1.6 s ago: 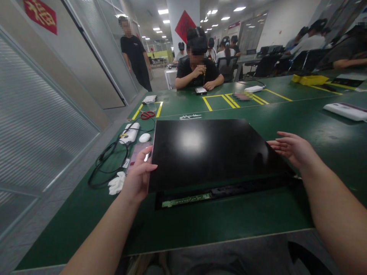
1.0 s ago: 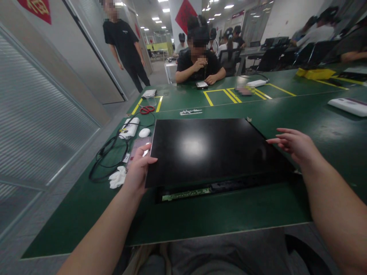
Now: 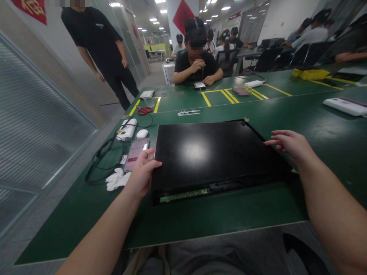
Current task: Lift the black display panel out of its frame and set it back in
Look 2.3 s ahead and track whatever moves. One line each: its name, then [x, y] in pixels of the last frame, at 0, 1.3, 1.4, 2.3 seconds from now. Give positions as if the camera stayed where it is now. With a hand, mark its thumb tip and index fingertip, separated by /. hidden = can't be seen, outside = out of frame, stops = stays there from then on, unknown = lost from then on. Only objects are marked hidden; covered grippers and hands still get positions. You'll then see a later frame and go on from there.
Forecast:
right hand: [271, 139]/[270, 135] [269, 141]/[266, 139] [269, 142]/[266, 139] [265, 144]/[265, 142]

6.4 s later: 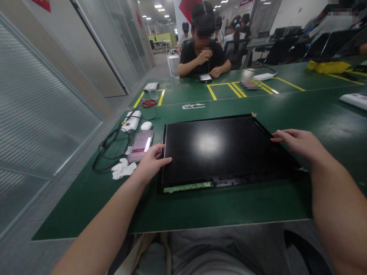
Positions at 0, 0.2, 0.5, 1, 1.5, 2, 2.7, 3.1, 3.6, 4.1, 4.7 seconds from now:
left hand: [174, 159]/[170, 149] [174, 155]/[172, 150] [173, 154]/[171, 151] [172, 154]/[170, 150] [175, 160]/[172, 146] [183, 180]/[189, 177] [178, 180]/[188, 177] [177, 180]/[189, 176] [182, 182]/[189, 176] [184, 194]/[193, 186] [170, 156]/[172, 149]

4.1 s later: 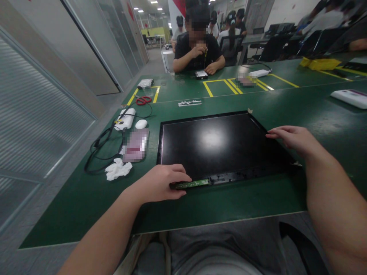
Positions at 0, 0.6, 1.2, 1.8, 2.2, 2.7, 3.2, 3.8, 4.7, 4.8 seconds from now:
left hand: [182, 192]/[191, 184] [167, 154]/[168, 148] [157, 160]/[154, 139] [156, 159]/[160, 145] [156, 158]/[161, 146] [157, 158]/[163, 147] [157, 158]/[164, 150] [156, 157]/[163, 149] [158, 157]/[161, 144] [158, 157]/[161, 144]

